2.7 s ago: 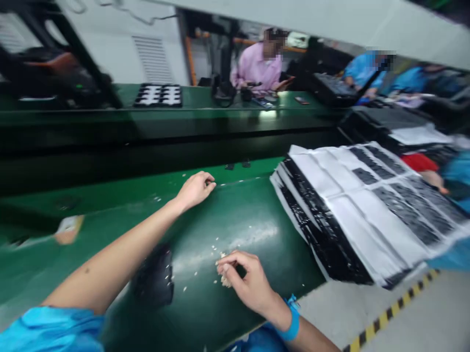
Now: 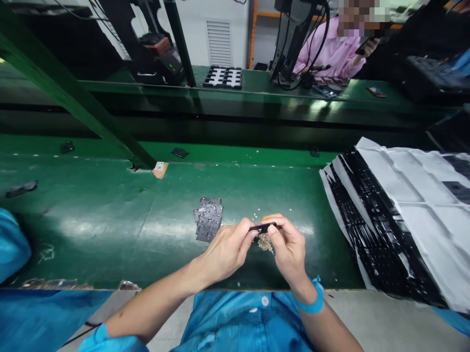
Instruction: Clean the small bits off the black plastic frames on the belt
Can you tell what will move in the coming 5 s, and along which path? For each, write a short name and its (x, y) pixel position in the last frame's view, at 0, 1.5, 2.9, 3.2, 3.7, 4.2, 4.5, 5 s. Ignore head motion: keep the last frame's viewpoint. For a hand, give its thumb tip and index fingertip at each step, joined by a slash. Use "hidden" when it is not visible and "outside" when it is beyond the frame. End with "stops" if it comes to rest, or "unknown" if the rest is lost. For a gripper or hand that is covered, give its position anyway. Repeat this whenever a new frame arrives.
black plastic frame: (264, 228) (268, 230) (249, 227) (271, 218) (268, 221) (271, 223) (269, 226) (267, 229)
left hand: (253, 232)/(252, 241) (256, 231)/(251, 235) (240, 223)/(244, 231) (254, 231)/(257, 230) (263, 222)/(264, 228) (265, 225)/(267, 230) (264, 229)/(262, 239) (261, 233)/(260, 242)
right hand: (270, 226)/(263, 228) (265, 234)/(263, 228) (257, 236)/(253, 229) (275, 224)/(276, 220) (280, 226)/(276, 222) (283, 223)/(276, 216) (281, 220)/(275, 222) (280, 221)/(280, 231)

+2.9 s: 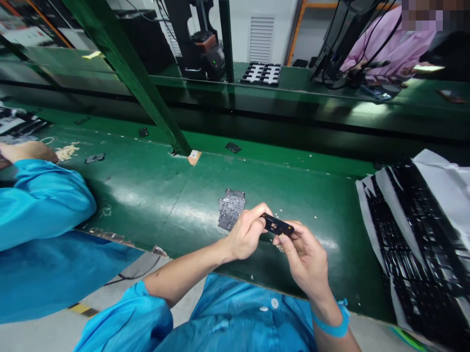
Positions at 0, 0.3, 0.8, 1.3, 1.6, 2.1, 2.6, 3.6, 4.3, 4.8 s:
black plastic frame: (276, 225) (298, 221) (293, 223) (297, 225) (295, 229) (293, 231) (289, 233) (286, 231) (279, 234) (255, 231)
left hand: (265, 219)/(268, 227) (277, 231)/(280, 230) (289, 223)/(288, 230) (292, 227)/(292, 232) (291, 230)/(286, 240) (287, 234)/(284, 242) (282, 235)/(280, 244) (279, 220)/(272, 235) (271, 223)/(266, 241) (248, 227)/(251, 228)
right hand: (281, 236)/(278, 228) (302, 228)/(302, 224) (306, 232)/(302, 226) (312, 229)/(305, 220) (310, 226)/(303, 226) (309, 226)/(307, 236) (306, 226)/(303, 239) (300, 231)/(296, 237) (291, 234)/(286, 233) (266, 226)/(265, 234)

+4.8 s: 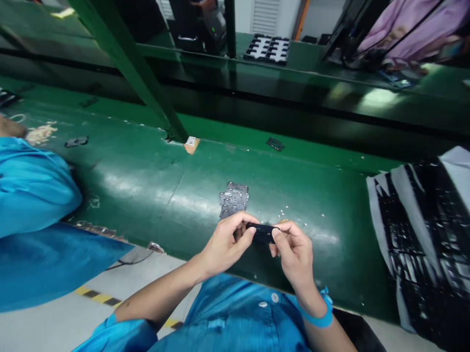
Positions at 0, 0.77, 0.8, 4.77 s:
black plastic frame: (262, 233) (228, 204) (228, 203) hidden
left hand: (254, 228)/(257, 229) (224, 203)/(228, 200) (225, 201)/(229, 199) unknown
right hand: (274, 228)/(272, 236) (283, 190)/(283, 185) (285, 182)/(285, 178) unknown

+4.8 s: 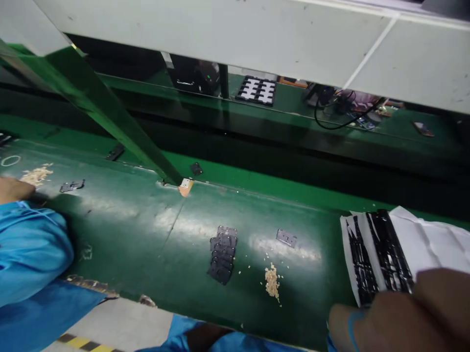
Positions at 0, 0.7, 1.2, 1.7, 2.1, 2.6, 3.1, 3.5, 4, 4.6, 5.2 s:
black plastic frame: (286, 238) (286, 238) (286, 238) (287, 239) (291, 243) (303, 269) (318, 308) (342, 305) (319, 294) (331, 297) (300, 281)
black plastic frame: (196, 168) (196, 168) (196, 168) (207, 169) (208, 170) (228, 176) (285, 226) (281, 224) stops

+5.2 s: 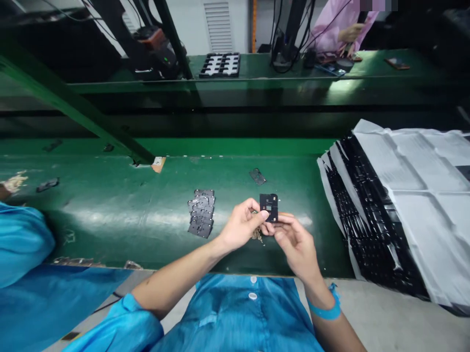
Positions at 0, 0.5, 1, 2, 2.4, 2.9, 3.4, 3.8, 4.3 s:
black plastic frame: (269, 207) (256, 208) (254, 213) (249, 208) (245, 210) stops
left hand: (274, 213)/(261, 216) (259, 213)/(252, 221) (256, 220)/(255, 232) (253, 215)/(250, 225) (243, 209)/(246, 227) (240, 208)/(239, 224) (242, 208)/(241, 224) (243, 209)/(242, 225) (244, 211)/(241, 226)
right hand: (278, 226)/(278, 214) (269, 211)/(267, 209) (269, 211)/(260, 218) (262, 211)/(255, 213) (258, 215)/(252, 216) (255, 220)/(247, 217) (256, 218)/(250, 219) stops

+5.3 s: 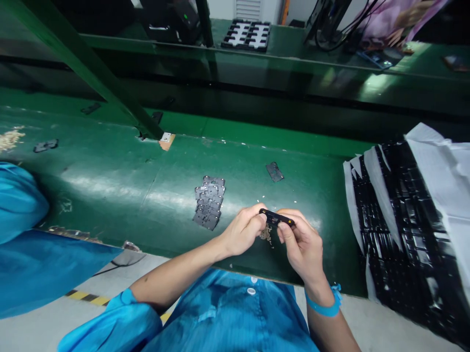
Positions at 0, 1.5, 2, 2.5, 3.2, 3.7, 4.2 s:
black plastic frame: (277, 218) (292, 212) (280, 215) (277, 218) (276, 230) (267, 232) (265, 229)
left hand: (266, 216)/(261, 226) (264, 227)/(269, 231) (271, 217)/(275, 212) (276, 223)/(272, 231) (272, 233)/(267, 247) (259, 224)/(252, 243) (255, 221)/(250, 241)
right hand: (282, 223)/(274, 221) (301, 220)/(294, 216) (287, 221)/(281, 216) (299, 224)/(291, 213) (292, 225)/(281, 225) (282, 228)/(275, 226) (278, 228)/(272, 225)

